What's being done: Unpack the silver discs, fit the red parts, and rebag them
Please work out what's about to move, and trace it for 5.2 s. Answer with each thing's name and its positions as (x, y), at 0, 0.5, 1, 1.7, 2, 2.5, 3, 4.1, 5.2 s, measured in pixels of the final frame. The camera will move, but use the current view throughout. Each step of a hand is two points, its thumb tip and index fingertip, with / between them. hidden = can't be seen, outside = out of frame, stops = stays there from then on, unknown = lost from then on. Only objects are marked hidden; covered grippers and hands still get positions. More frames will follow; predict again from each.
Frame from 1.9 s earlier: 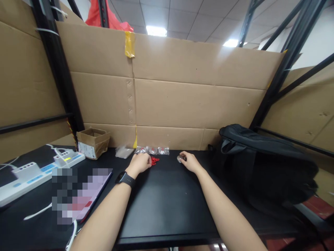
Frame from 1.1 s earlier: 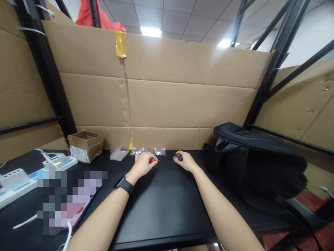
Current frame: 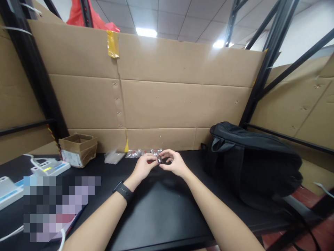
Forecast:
silver disc: (160, 160) (158, 160) (158, 160) (160, 161) (163, 169) (165, 170) (167, 171) (175, 176) (175, 176)
small clear plastic bag: hidden hidden hidden hidden hidden hidden (118, 155) (156, 180) (156, 181)
small red part: (157, 160) (157, 161) (158, 161) (160, 162) (164, 167) (167, 167) (170, 169) (177, 173) (177, 173)
left hand: (158, 161)/(159, 161) (158, 161)/(158, 161) (158, 160)/(158, 161) (158, 160)/(157, 159) (161, 166)/(161, 164) (146, 159)/(148, 155) (117, 160)/(119, 153) (146, 176)/(158, 182) (150, 158)/(151, 160)
right hand: (161, 166)/(161, 155) (159, 167)/(160, 157) (159, 162)/(160, 159) (163, 161)/(162, 163) (164, 165)/(165, 167) (168, 165)/(168, 167) (171, 166)/(170, 168) (182, 168)/(181, 170) (174, 161)/(172, 152)

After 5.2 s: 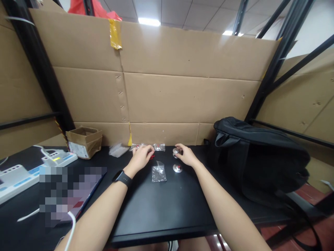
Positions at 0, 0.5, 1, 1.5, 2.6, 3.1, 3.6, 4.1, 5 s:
silver disc: (176, 151) (163, 148) (163, 149) (162, 151) (162, 151) (162, 151) (163, 151) (161, 157) (161, 155)
small red part: (153, 151) (160, 150) (160, 151) stops
left hand: (153, 152)/(154, 153) (162, 153)/(162, 150) (162, 152)/(163, 150) (162, 152)/(163, 151) (162, 151)/(162, 151) (161, 152)/(162, 153) (162, 152)/(163, 153) (162, 154)/(165, 153) (161, 153)/(161, 154)
right hand: (176, 155)/(175, 147) (164, 155)/(165, 144) (162, 156)/(163, 146) (162, 157)/(164, 148) (162, 157)/(164, 147) (163, 159)/(165, 151) (165, 153)/(164, 154) (173, 157)/(172, 158) (177, 168)/(175, 166)

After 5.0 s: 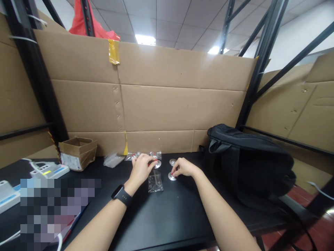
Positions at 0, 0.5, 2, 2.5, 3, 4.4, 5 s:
silver disc: (172, 176) (164, 162) (159, 162) (173, 154) (175, 173) (167, 176) (167, 169)
silver disc: (158, 164) (158, 164) (157, 161) (171, 154) (173, 171) (166, 175) (165, 169)
small clear plastic bag: (155, 183) (155, 183) (155, 183) (169, 181) (166, 177) (163, 173) (163, 170)
small red part: (173, 174) (166, 160) (162, 162) (175, 154) (175, 173) hidden hidden
left hand: (157, 161)/(157, 162) (158, 162)/(159, 162) (156, 159)/(157, 160) (166, 184)/(173, 179) (168, 180)/(167, 178) (164, 176)/(165, 176) (164, 181)/(167, 169)
right hand: (173, 176)/(172, 175) (167, 161)/(167, 161) (156, 166)/(157, 155) (170, 157)/(171, 148) (176, 182)/(173, 175) (170, 179)/(170, 175) (168, 175)/(168, 170)

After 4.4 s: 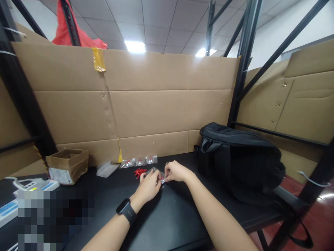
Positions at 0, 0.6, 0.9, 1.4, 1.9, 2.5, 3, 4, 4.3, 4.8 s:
silver disc: (163, 181) (162, 173) hidden hidden hidden hidden hidden hidden hidden hidden
small clear plastic bag: (158, 177) (158, 174) (159, 175) (156, 176) (158, 180) (158, 172) (159, 175) (164, 156) (160, 159) (161, 158)
left hand: (159, 180)/(161, 180) (160, 186)/(162, 173) (160, 186)/(162, 168) (156, 190)/(153, 165) (152, 185)/(155, 177) (152, 174)/(152, 173) (155, 176)/(154, 180) (133, 167)/(136, 162) (132, 172)/(134, 170) (138, 177)/(139, 173)
right hand: (167, 183)/(166, 179) (164, 179)/(163, 174) (161, 179)/(160, 173) (156, 176)/(160, 167) (167, 180)/(163, 173) (164, 172)/(166, 176) (163, 180)/(155, 176) (167, 157)/(166, 153) (163, 159)/(165, 154) (168, 166)/(166, 160)

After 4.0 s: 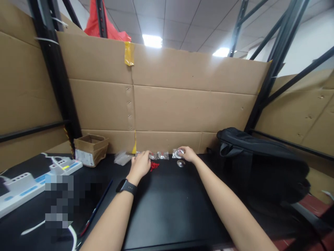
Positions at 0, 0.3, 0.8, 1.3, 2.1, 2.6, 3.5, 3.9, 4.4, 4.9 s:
silver disc: (181, 164) (181, 164) (180, 163) (180, 163) (171, 158) (168, 160) (167, 161) (166, 162) (166, 161) (171, 168)
small red part: hidden hidden hidden (157, 165) (162, 161) (164, 161) (163, 162) (163, 163) (164, 162) (169, 166)
left hand: (148, 160)/(151, 156) (147, 164)/(148, 162) (152, 169)/(153, 166) (154, 165)/(155, 168) (166, 163)/(163, 163) (166, 161)/(166, 161) (166, 162)/(167, 162) (167, 162)/(167, 162) (166, 160)/(164, 157) (170, 168)/(169, 167)
right hand: (179, 155)/(178, 151) (175, 156)/(177, 152) (180, 163)/(178, 158) (181, 166)/(179, 159) (172, 166)/(170, 156) (168, 167)/(168, 156) (166, 167)/(167, 157) (164, 168)/(167, 162) (168, 161)/(167, 162) (171, 162)/(170, 163)

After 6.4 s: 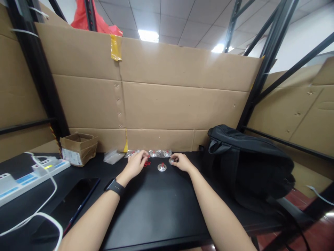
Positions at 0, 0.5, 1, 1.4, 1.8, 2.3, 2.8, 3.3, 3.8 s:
silver disc: (172, 161) (171, 160) (159, 157) (156, 157) (155, 158) (155, 157) (155, 158) (155, 156) (158, 164)
small red part: (148, 158) (152, 159) (155, 159) (154, 158) (154, 159) (154, 158) (154, 158) (156, 155) (158, 163)
left hand: (147, 157)/(149, 156) (152, 159)/(152, 158) (156, 159)/(155, 157) (157, 159)/(158, 156) (157, 159)/(157, 157) (155, 159)/(155, 158) (156, 158)/(153, 150) (157, 159)/(156, 152) (159, 166)/(159, 165)
right hand: (172, 164)/(170, 159) (172, 162)/(171, 157) (161, 163)/(161, 154) (157, 164)/(157, 153) (156, 164)/(157, 156) (156, 161)/(157, 155) (157, 158)/(157, 156) (159, 157)/(158, 159) (159, 160)/(158, 161)

